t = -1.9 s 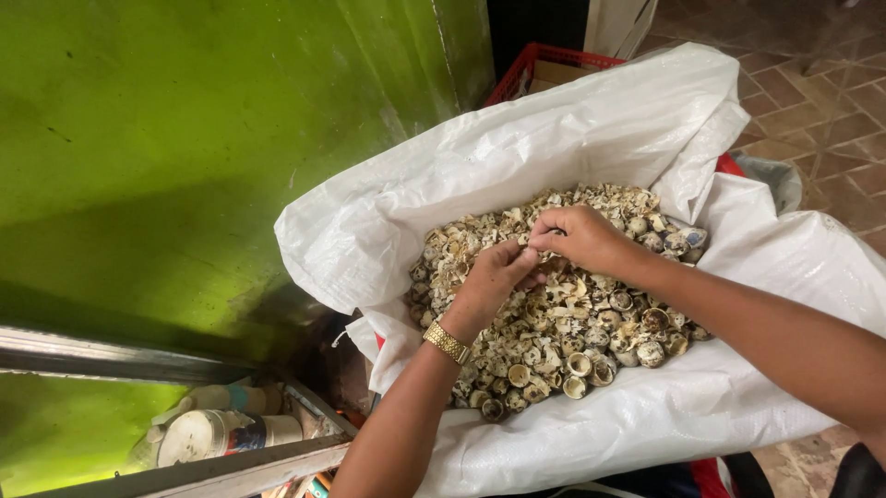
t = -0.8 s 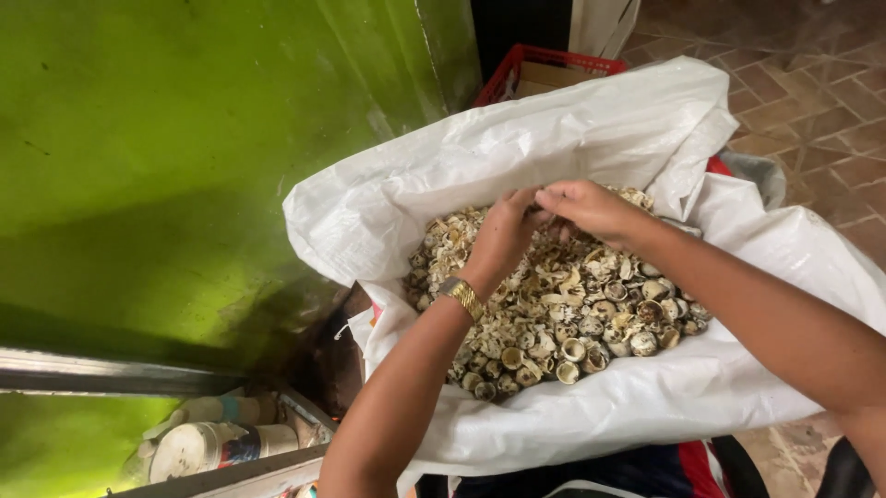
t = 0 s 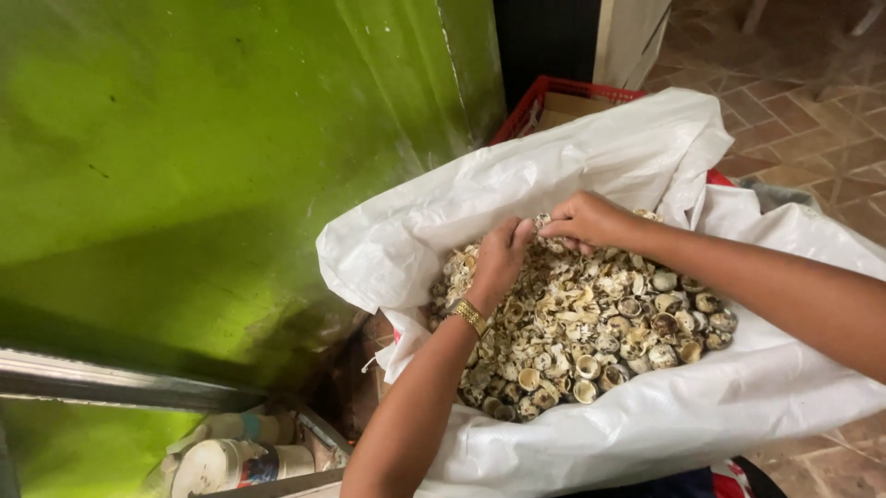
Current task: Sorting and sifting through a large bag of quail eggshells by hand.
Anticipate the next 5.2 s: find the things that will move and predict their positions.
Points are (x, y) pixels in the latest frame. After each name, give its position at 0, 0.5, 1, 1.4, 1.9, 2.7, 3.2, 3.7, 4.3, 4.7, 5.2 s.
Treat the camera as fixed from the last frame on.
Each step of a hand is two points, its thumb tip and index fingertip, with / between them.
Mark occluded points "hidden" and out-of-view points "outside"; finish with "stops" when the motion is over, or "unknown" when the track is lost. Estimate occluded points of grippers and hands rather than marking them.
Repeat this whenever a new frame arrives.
left hand: (533, 226)/(534, 237) (533, 237)/(535, 231) (520, 230)/(526, 245) (518, 231)/(527, 242) (534, 273)/(529, 253) (527, 265)/(520, 259) (521, 263)/(519, 255) (519, 261)/(517, 260) (526, 265)/(519, 262) (532, 269)/(522, 263) (544, 289)/(524, 266)
right hand: (544, 235)/(558, 244) (555, 233)/(550, 242) (561, 232)/(559, 238) (564, 240)/(565, 247) (558, 269)/(546, 267) (561, 266)/(535, 247) (566, 276)/(533, 254) (565, 304)/(530, 281) (573, 276)/(538, 250) (573, 274)/(535, 249) (570, 269)/(539, 257)

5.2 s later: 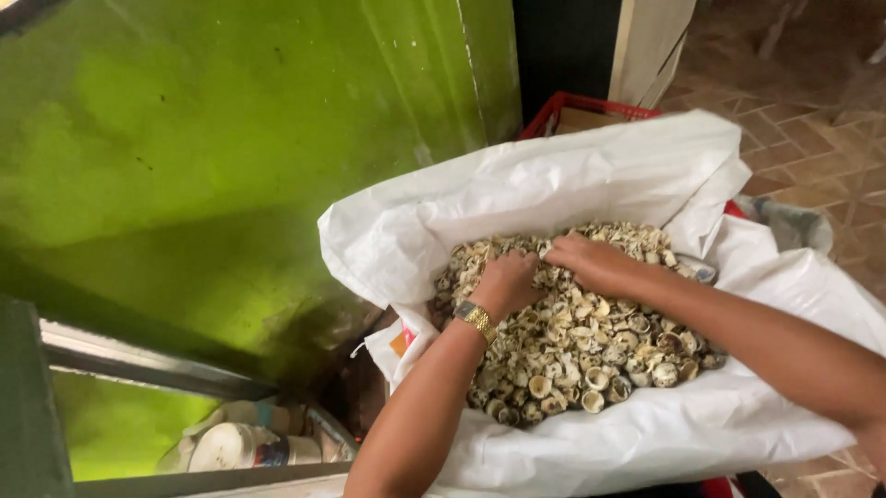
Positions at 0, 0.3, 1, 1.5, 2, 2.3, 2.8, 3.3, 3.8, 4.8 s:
left hand: (549, 298)/(531, 274) (537, 292)/(532, 274) (519, 275)/(516, 263) (534, 239)/(512, 268) (530, 262)/(535, 248) (586, 273)/(554, 226) (532, 256)/(526, 230) (555, 234)/(541, 243) (531, 254)/(535, 256) (546, 243)/(540, 246)
right hand: (576, 280)/(547, 266) (555, 275)/(543, 273) (582, 244)/(538, 228) (551, 330)/(534, 296) (585, 254)/(534, 248) (551, 275)/(535, 241) (586, 257)/(547, 235) (554, 256)/(546, 231) (552, 266)/(545, 240) (568, 245)/(561, 249)

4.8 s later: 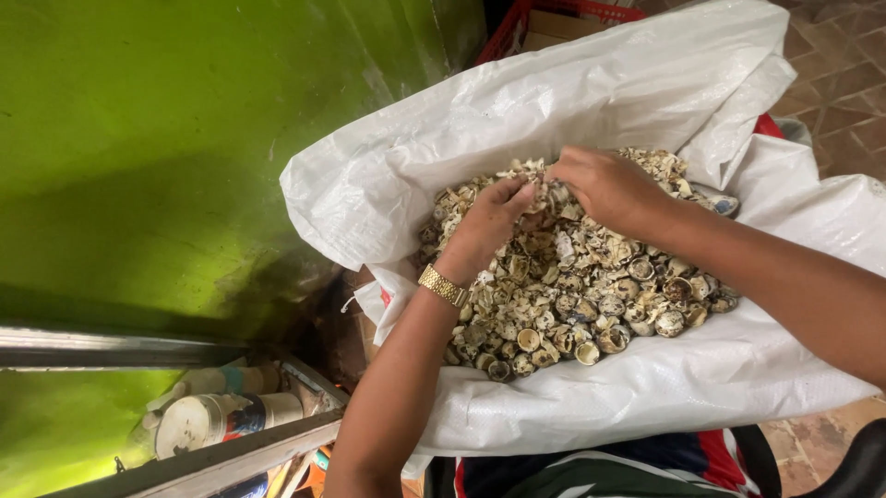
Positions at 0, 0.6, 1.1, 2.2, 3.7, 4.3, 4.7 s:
left hand: (542, 180)/(534, 182) (523, 185)/(524, 179) (568, 260)/(554, 211) (521, 176)/(519, 186) (525, 201)/(530, 187) (543, 200)/(552, 193) (540, 185)/(551, 211)
right hand: (567, 180)/(559, 185) (565, 272)/(537, 256) (568, 214)/(559, 211) (577, 205)/(574, 202) (549, 209)/(548, 196) (546, 200)/(556, 200) (554, 200)/(552, 193)

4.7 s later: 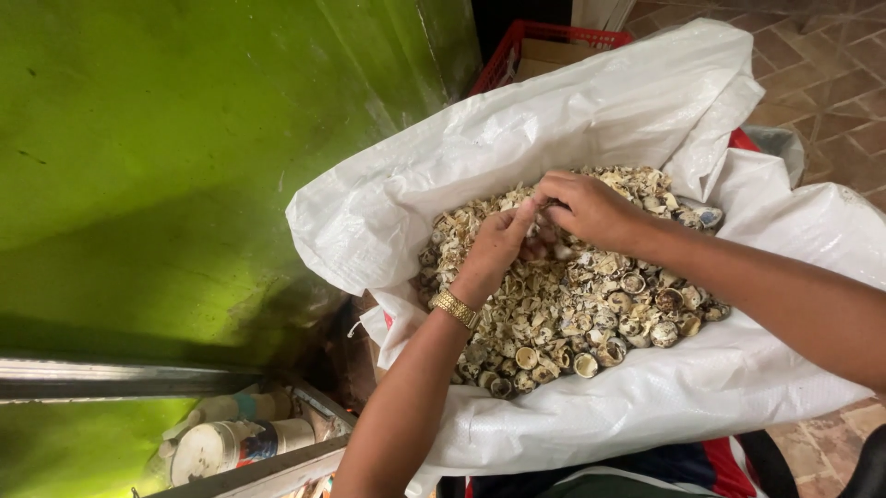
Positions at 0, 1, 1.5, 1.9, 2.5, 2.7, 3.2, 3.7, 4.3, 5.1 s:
left hand: (530, 204)/(544, 227) (545, 236)/(543, 260) (517, 220)/(523, 208) (519, 216)/(521, 206) (539, 263)/(535, 249) (531, 229)/(526, 216) (559, 228)/(538, 189) (536, 208)/(530, 226) (541, 207)/(545, 236) (527, 205)/(532, 209)
right hand: (545, 217)/(543, 211) (577, 235)/(566, 220) (581, 197)/(582, 207) (574, 205)/(585, 210) (567, 240)/(547, 236) (563, 218)/(555, 225) (561, 215)/(540, 203) (546, 210)/(535, 187) (551, 202)/(558, 212) (565, 205)/(556, 200)

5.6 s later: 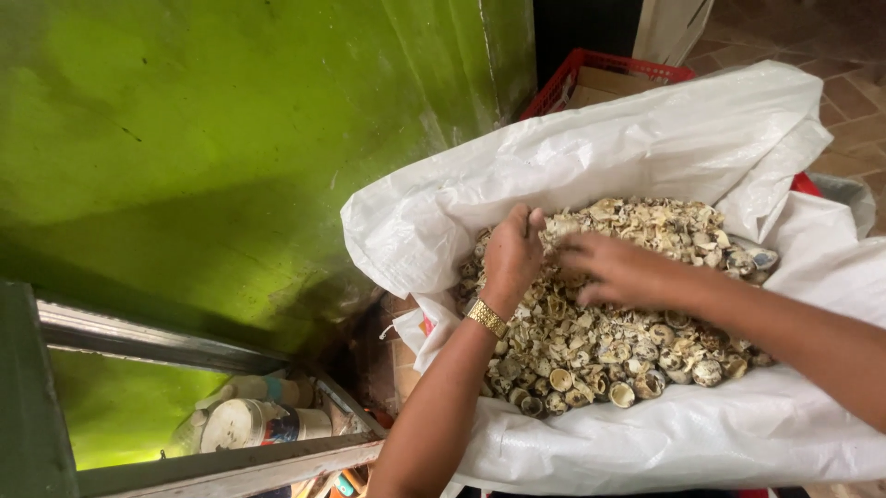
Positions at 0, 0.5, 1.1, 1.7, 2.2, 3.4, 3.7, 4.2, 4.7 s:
left hand: (533, 210)/(540, 226) (553, 233)/(544, 222) (547, 231)/(559, 234) (549, 235)/(557, 241) (569, 246)/(576, 253) (600, 243)/(599, 225) (553, 224)/(567, 233) (547, 222)/(560, 238) (553, 249)/(559, 247)
right hand: (573, 303)/(554, 270) (619, 243)/(595, 211) (612, 229)/(596, 217) (612, 218)/(608, 205) (599, 242)/(578, 221) (606, 230)/(588, 221) (609, 237)/(615, 255) (633, 220)/(620, 218) (630, 315)/(616, 294)

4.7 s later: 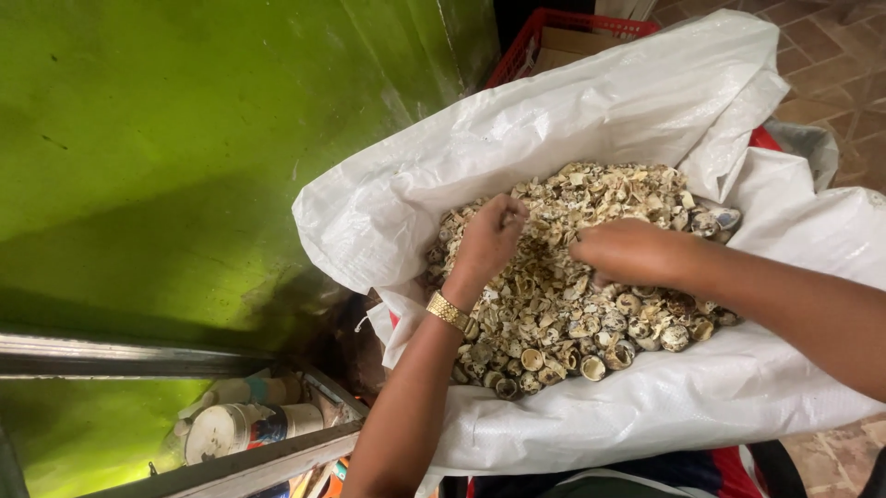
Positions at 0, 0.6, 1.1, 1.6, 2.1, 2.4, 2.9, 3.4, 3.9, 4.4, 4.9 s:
left hand: (521, 221)/(528, 218) (546, 249)/(542, 239) (521, 222)/(510, 183) (534, 203)/(516, 254) (511, 215)/(509, 181) (570, 236)/(536, 203) (592, 253)/(548, 181) (551, 224)/(543, 179) (538, 214)/(539, 209) (525, 205)/(520, 217) (545, 220)/(541, 217)
right hand: (601, 283)/(588, 261) (591, 266)/(563, 206) (606, 202)/(556, 168) (587, 210)/(563, 176) (610, 200)/(565, 156) (560, 208)/(558, 184) (599, 215)/(554, 191) (550, 219)/(555, 185) (571, 210)/(570, 214) (584, 297)/(573, 295) (581, 246)/(579, 255)

